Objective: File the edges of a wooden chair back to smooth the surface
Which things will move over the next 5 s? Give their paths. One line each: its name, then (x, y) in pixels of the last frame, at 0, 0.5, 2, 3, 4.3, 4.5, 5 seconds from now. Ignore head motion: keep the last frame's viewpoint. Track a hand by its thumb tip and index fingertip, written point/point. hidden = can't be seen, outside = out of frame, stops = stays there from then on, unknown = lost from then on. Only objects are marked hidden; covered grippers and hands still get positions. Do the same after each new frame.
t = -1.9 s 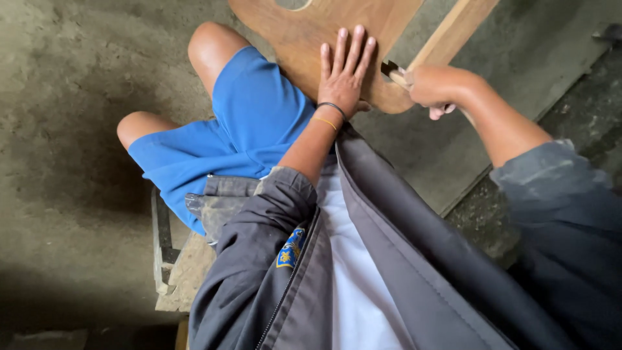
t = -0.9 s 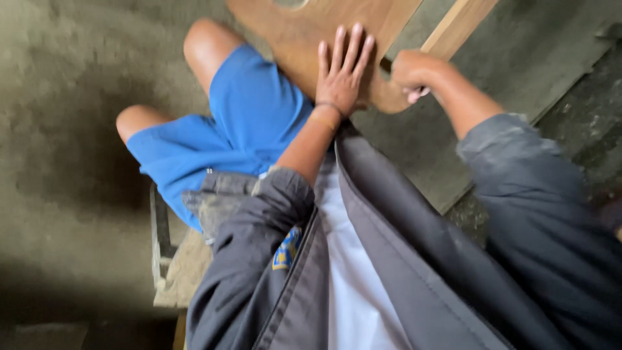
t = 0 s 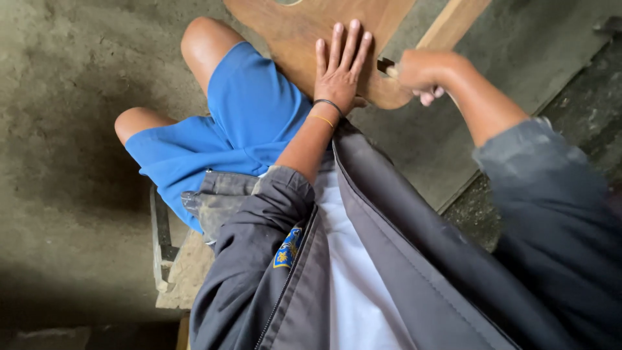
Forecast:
wooden sanding stick with sandpaper: (392, 71) (387, 62) (384, 63) (383, 61) (413, 73) (475, 20) (466, 37)
left hand: (362, 107)/(368, 34) (364, 108)/(369, 35) (362, 107)/(367, 35) (361, 100)/(369, 32) (362, 108)/(370, 37) (383, 92)/(394, 73) (382, 93)/(400, 76)
right hand: (401, 80)/(417, 95) (401, 71)/(404, 87) (409, 80)/(412, 87) (394, 69)/(396, 84) (421, 79)/(434, 90) (503, 32)/(480, 39) (476, 56)/(466, 36)

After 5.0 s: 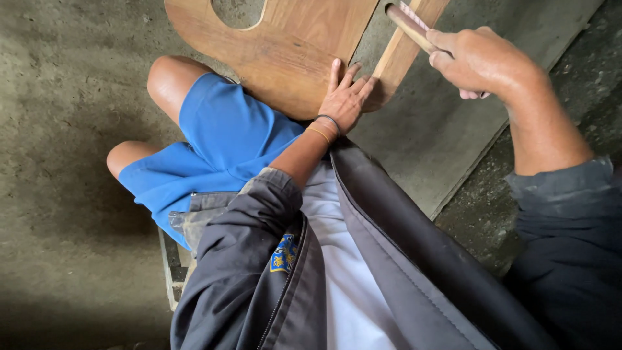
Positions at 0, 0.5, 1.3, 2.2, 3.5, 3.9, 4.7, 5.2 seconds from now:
wooden sanding stick with sandpaper: (424, 37) (423, 40) (378, 78) (354, 64) (355, 56) (360, 62) (363, 65) (358, 63)
wooden chair back: (311, 29) (307, 32) (312, 22) (320, 1) outside (315, 1) (315, 10) (318, 11)
left hand: (359, 95)/(374, 77) (364, 114)/(372, 100) (328, 114)/(320, 35) (328, 112)/(315, 32) (325, 107)/(315, 26) stops
right hand: (435, 56)/(426, 35) (437, 62)/(425, 44) (405, 84)/(369, 73) (375, 89)/(377, 90) (346, 79)/(366, 77) (365, 76)/(383, 87) (373, 72)/(392, 91) (373, 66)/(379, 87)

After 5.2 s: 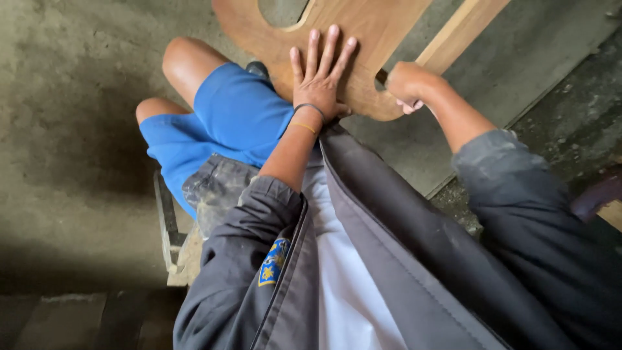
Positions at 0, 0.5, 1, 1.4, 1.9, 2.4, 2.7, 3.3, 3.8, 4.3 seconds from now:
wooden sanding stick with sandpaper: (384, 79) (390, 86) (382, 78) (383, 77) (389, 86) (410, 76) (385, 78) (393, 85) (381, 77) (388, 86)
right hand: (398, 85)/(399, 105) (403, 95)/(383, 91) (392, 85)/(395, 106) (397, 87)/(395, 100) (382, 83)/(385, 88) (407, 78)/(404, 78) (397, 85)/(399, 104) (392, 85)/(389, 83) (397, 87)/(395, 105) (382, 82)/(403, 113)

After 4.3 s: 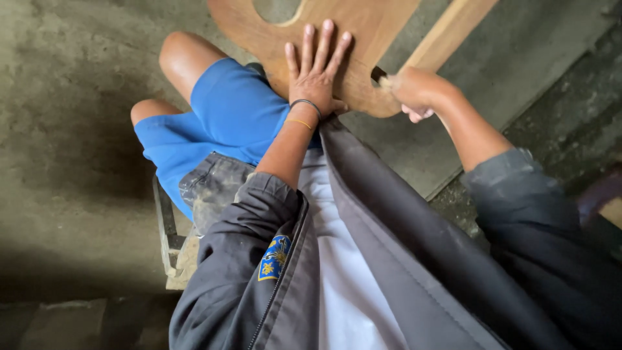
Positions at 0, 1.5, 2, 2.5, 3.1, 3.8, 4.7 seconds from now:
wooden sanding stick with sandpaper: (387, 82) (381, 69) (384, 77) (383, 71) (385, 82) (390, 81) (478, 104)
wooden chair back: (349, 19) (348, 17) (348, 20) (352, 17) (351, 18) (349, 24) (337, 24)
left hand: (342, 113)/(347, 36) (343, 112)/(347, 33) (342, 112)/(348, 35) (344, 111)/(350, 34) (342, 113)/(349, 36) (349, 112)/(351, 35) (377, 105)/(395, 77)
right hand: (381, 78)/(402, 108) (402, 85)/(397, 98) (398, 99)/(397, 101) (405, 90)/(403, 101) (396, 91)/(390, 100) (406, 95)/(401, 105) (483, 128)/(479, 99)

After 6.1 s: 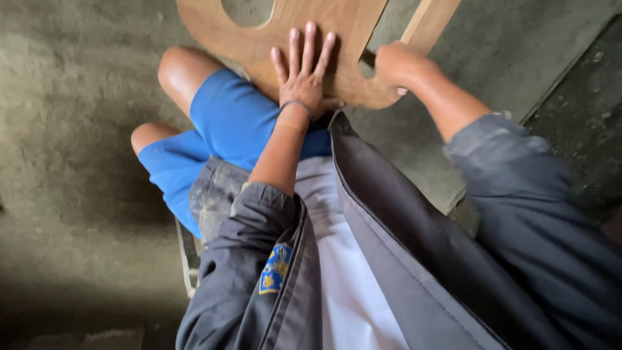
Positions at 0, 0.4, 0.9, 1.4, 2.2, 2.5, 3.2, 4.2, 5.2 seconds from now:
wooden sanding stick with sandpaper: (370, 59) (372, 58) (374, 67) (362, 64) (368, 66) (367, 63) (372, 71) (489, 77) (435, 73)
left hand: (341, 109)/(330, 36) (341, 108)/(330, 34) (338, 109)/(328, 33) (337, 111)/(327, 37) (338, 109)/(328, 36) (339, 109)/(329, 35) (341, 109)/(331, 34) (395, 103)/(386, 61) (353, 95)/(360, 66)
right hand: (401, 85)/(399, 82) (395, 73)/(382, 84) (384, 79)/(387, 75) (376, 78)/(380, 83) (385, 84)/(393, 94) (385, 73)/(392, 92) (377, 78)/(395, 92) (498, 109)/(500, 82) (455, 106)/(445, 73)

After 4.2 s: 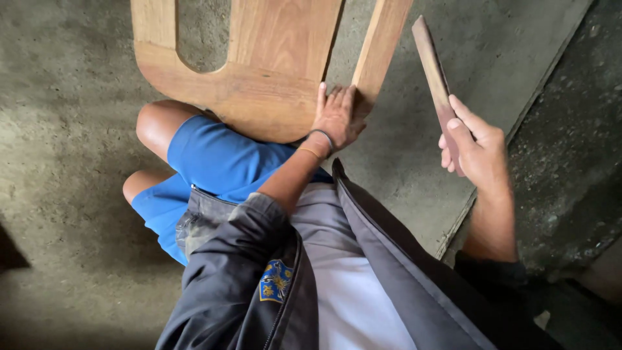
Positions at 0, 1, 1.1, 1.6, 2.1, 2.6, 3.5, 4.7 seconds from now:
wooden sanding stick with sandpaper: (438, 92) (383, 98) (367, 96) (335, 102) (325, 95) (322, 100) stops
wooden chair back: (277, 51) (275, 59) (274, 56) (272, 63) (270, 66) (265, 67) (265, 72) (267, 67)
left hand: (367, 124)/(351, 86) (323, 123)/(324, 96) (314, 133)/(295, 74) (305, 142)/(276, 75) (305, 140)/(273, 75) (303, 143)/(268, 76) stops
right hand: (453, 122)/(451, 96) (407, 126)/(395, 95) (392, 113)/(380, 102) (355, 108)/(358, 104) (351, 106)/(355, 106) (353, 111)/(357, 118) (351, 105)/(354, 111) (350, 107)/(356, 114)

